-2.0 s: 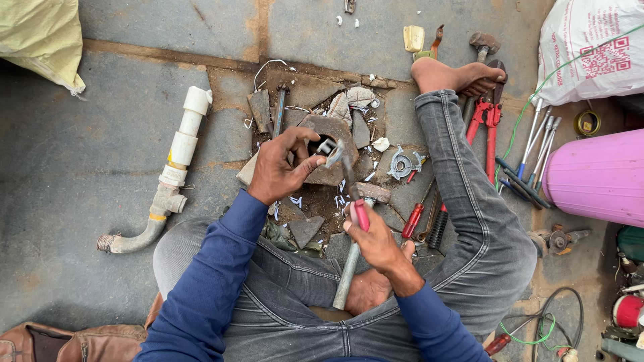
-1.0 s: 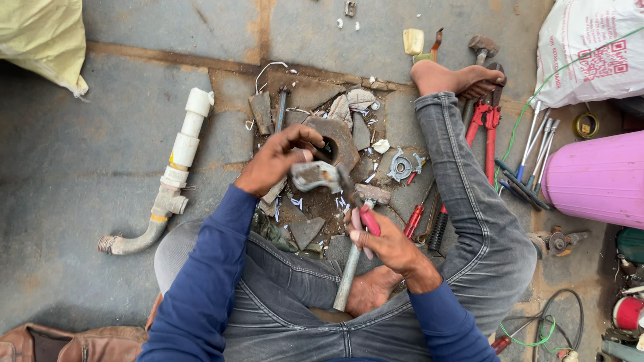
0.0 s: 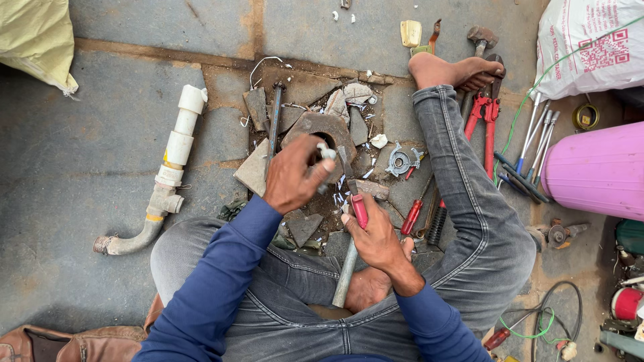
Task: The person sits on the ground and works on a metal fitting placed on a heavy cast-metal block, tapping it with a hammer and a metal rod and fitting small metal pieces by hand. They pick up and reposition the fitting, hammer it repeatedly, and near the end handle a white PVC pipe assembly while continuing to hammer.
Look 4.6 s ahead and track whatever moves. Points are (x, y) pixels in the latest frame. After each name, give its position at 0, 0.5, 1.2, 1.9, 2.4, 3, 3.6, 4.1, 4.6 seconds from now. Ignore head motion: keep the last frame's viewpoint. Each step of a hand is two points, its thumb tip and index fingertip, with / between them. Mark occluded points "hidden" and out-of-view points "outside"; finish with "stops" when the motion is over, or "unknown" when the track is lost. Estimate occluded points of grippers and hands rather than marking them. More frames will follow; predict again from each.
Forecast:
small grey metal bracket fitting: (327, 156) (328, 162) (289, 124) (315, 152) (324, 165) (317, 162) (309, 153) (305, 144) (315, 156)
pliers with red and pink handles: (356, 199) (358, 194) (341, 198) (307, 224) stops
left hand: (329, 162)/(323, 149) (333, 196)/(329, 133) (302, 135)/(302, 128) (321, 175)/(324, 149) (328, 188)/(329, 159) (323, 184)/(309, 173) (315, 163)/(312, 163) (312, 164)/(312, 143) (313, 176)/(321, 144)
right hand: (345, 216)/(351, 206) (347, 216)/(351, 202) (333, 222)/(339, 203) (344, 187)/(348, 175) (335, 182)/(339, 175) (327, 186)/(331, 181) (334, 186)/(341, 186) (349, 191)/(352, 179) (319, 187)/(340, 150)

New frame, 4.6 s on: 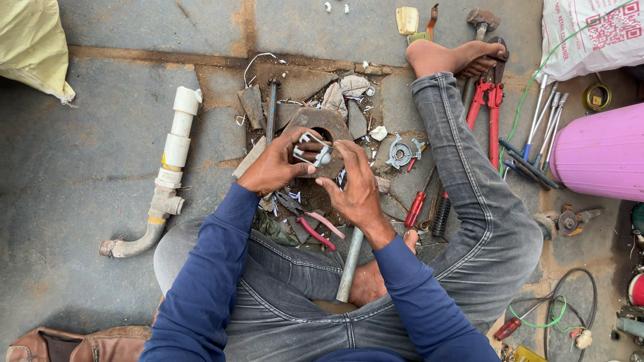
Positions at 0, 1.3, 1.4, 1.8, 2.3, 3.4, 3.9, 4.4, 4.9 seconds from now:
small grey metal bracket fitting: (314, 151) (328, 152) (327, 152) (325, 148) (305, 147) (286, 134) (287, 136) stops
hammer with a steel pipe handle: (357, 236) (357, 236) (357, 236) (357, 236) (357, 236) (357, 236) (357, 236) (360, 232) (362, 222)
left hand: (313, 172)/(319, 139) (318, 161)/(310, 153) (318, 161)/(310, 153) (287, 127)/(281, 125) (299, 163)/(301, 131) (279, 149)/(280, 125) (288, 147)/(281, 130) (290, 149)/(283, 134) (289, 148)/(285, 129)
right hand: (319, 182)/(338, 145) (353, 156)/(325, 159) (353, 157)/(325, 159) (333, 166)/(343, 137) (315, 162)/(316, 131) (305, 161)/(313, 133) (309, 242)/(327, 213) (356, 221)/(362, 218) (356, 238)/(360, 224)

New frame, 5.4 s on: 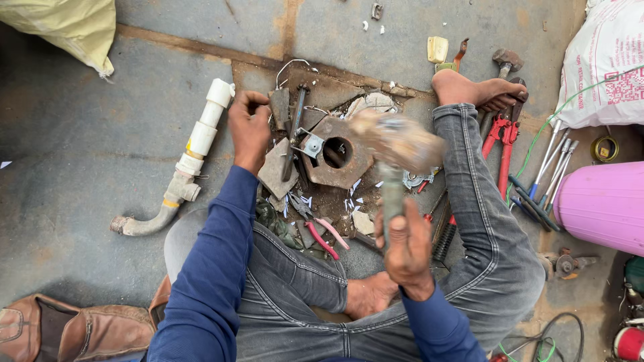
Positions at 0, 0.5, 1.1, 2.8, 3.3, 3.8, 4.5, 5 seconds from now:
hammer with a steel pipe handle: (393, 191) (335, 179) (353, 237) hidden hidden (346, 250) (333, 236) (330, 238)
small metal bolt: hidden hidden hidden hidden outside (193, 78) hidden hidden
left hand: (264, 105)/(266, 100) (246, 95)/(249, 88) (222, 95)/(217, 84) outside outside (195, 87)/(190, 69) (208, 165)/(205, 166) (203, 167)/(203, 169)
right hand: (397, 219)/(381, 208) (346, 194)/(351, 201) (354, 241)/(355, 254) (473, 102)/(488, 107) (470, 109)/(487, 112) (370, 225)/(385, 216) (327, 251)/(341, 243) (318, 251)/(334, 245)

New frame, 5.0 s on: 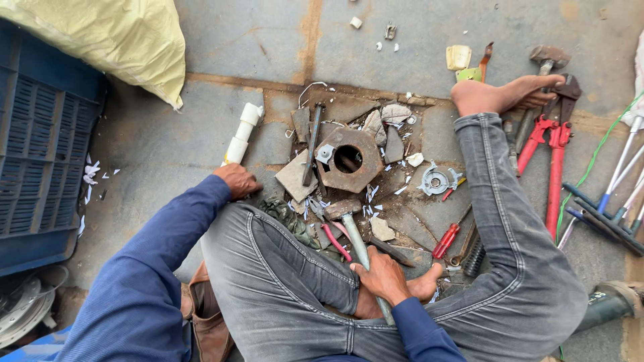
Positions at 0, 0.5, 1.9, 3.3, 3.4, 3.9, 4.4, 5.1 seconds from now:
hammer with a steel pipe handle: (362, 251) (361, 250) (367, 269) stops
small metal bolt: hidden hidden (350, 200) outside outside outside hidden hidden
left hand: (253, 185)/(253, 186) (307, 183)/(305, 174) (343, 192)/(359, 188) (477, 299)/(502, 325) (468, 296)/(494, 328) (468, 300)/(483, 322) (448, 336)/(453, 308) outside
right hand: (352, 265)/(370, 260) (352, 262)/(369, 257) (356, 212)/(362, 204) outside outside outside outside outside

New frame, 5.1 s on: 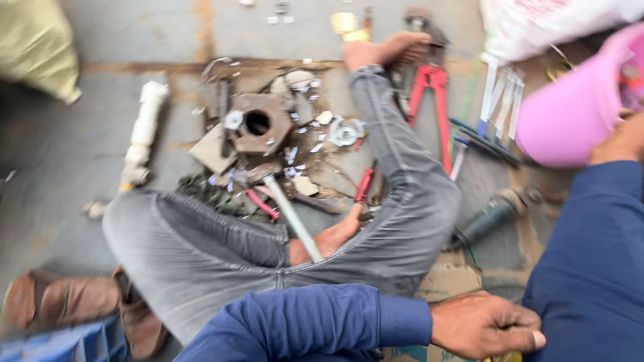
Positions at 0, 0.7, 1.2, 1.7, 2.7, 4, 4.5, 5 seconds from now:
small grey metal bracket fitting: (233, 121) (233, 121) (233, 121) (233, 121) (249, 130) (255, 125) stops
hammer with a steel pipe handle: (291, 215) (291, 215) (291, 215) (291, 215) (291, 215) (278, 135) (273, 128) (279, 138)
left hand: (534, 344)/(504, 347) (480, 345)/(481, 330) (240, 32)/(239, 51) (141, 39)/(134, 43) (261, 143)/(248, 127) (194, 121)/(209, 116) (197, 126)/(210, 117) (191, 123)/(200, 114)
right hand: (612, 108)/(618, 106) (552, 81)/(563, 86) (245, 252)/(248, 225) outside/(189, 349) (353, 182)/(352, 173) (284, 145)/(294, 148) (291, 145)/(296, 157) (292, 147)/(305, 153)

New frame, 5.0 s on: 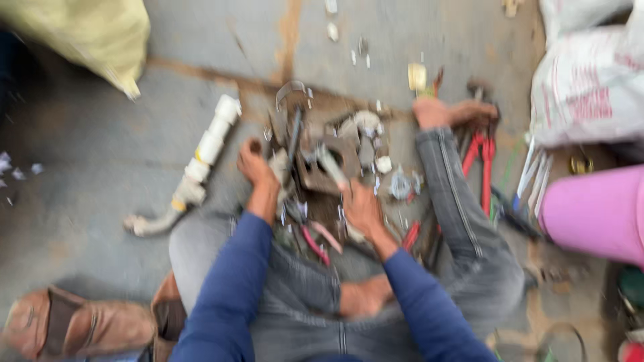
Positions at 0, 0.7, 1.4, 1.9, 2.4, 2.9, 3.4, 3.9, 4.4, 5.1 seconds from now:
hammer with a steel pipe handle: (335, 173) (341, 176) (350, 176) (339, 171) (571, 115) (374, 216) (387, 191) (336, 167) (331, 180) (333, 172)
left hand: (241, 134)/(251, 127) (249, 133)/(259, 126) (259, 131)/(271, 125) (260, 132)/(270, 126) (257, 134)/(265, 122) (307, 159)/(300, 138) (306, 161)/(293, 135) (259, 143)/(258, 134) (264, 147)/(263, 137) (278, 152)/(277, 142)
right hand: (342, 182)/(349, 188) (349, 185)/(352, 194) (361, 188)/(360, 203) (356, 182)/(359, 190) (490, 156)/(458, 145) (381, 214)/(369, 232) (396, 212)/(380, 223) (345, 178)/(349, 188) (340, 193)/(346, 202) (345, 187)/(345, 198)

